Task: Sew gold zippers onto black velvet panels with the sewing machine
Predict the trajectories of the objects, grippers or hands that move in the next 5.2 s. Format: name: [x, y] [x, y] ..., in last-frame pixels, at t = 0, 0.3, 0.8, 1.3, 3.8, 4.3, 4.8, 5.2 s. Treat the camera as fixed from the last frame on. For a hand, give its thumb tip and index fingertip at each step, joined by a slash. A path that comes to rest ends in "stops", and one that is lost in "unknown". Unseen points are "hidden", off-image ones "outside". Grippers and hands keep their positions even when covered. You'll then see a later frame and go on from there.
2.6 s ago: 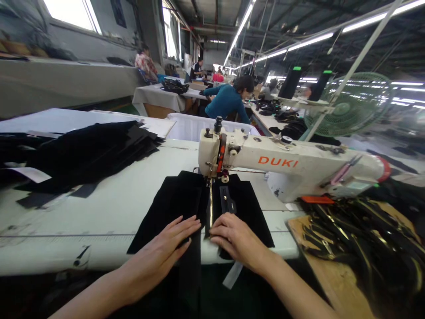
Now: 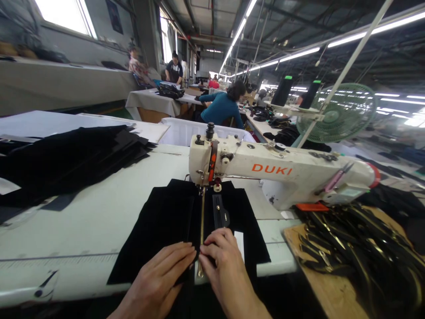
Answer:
black velvet panels joined by gold zipper: [191, 226] [192, 226] [190, 219] [191, 203] hidden hidden [186, 193] [183, 190]
right hand: [202, 252]/[196, 256] [202, 254]/[193, 257] [204, 244]/[200, 253] [203, 223]/[200, 229] unknown

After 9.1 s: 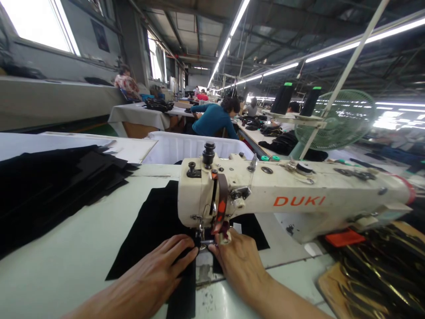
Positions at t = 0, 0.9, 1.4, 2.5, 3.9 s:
pink thread snips: [209, 242] [206, 243] [204, 242] [213, 273] [211, 266]
left hand: [173, 271]/[199, 255] [175, 268]/[202, 255] [180, 267]/[204, 254] [172, 265]/[203, 250] [176, 255]/[206, 239]
right hand: [214, 245]/[212, 233] [210, 248]/[213, 242] [206, 247]/[209, 243] [213, 261]/[200, 249] [218, 252]/[199, 241]

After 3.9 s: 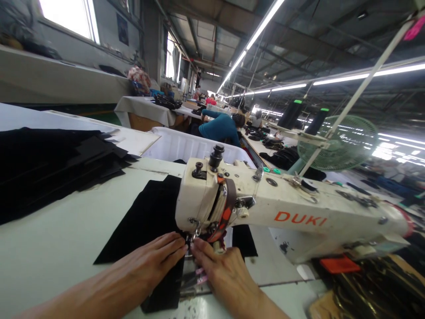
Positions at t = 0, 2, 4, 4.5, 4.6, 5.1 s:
black velvet panels joined by gold zipper: [168, 225] [55, 292] hidden hidden hidden hidden
pink thread snips: [198, 277] [399, 239] stops
left hand: [163, 260]/[198, 246] outside/[69, 309] unknown
right hand: [207, 263]/[189, 247] outside unknown

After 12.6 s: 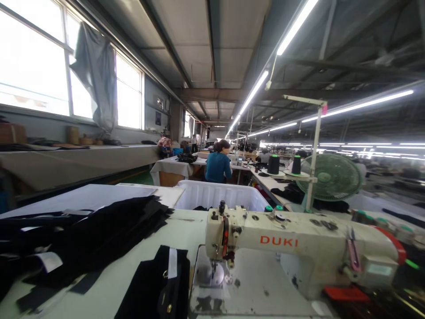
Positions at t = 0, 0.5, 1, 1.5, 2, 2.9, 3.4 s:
black velvet panel with white label: [157, 288] [157, 288] [157, 288] [152, 318] outside outside [186, 315]
gold zipper on black tape: hidden hidden [222, 312] outside outside outside outside

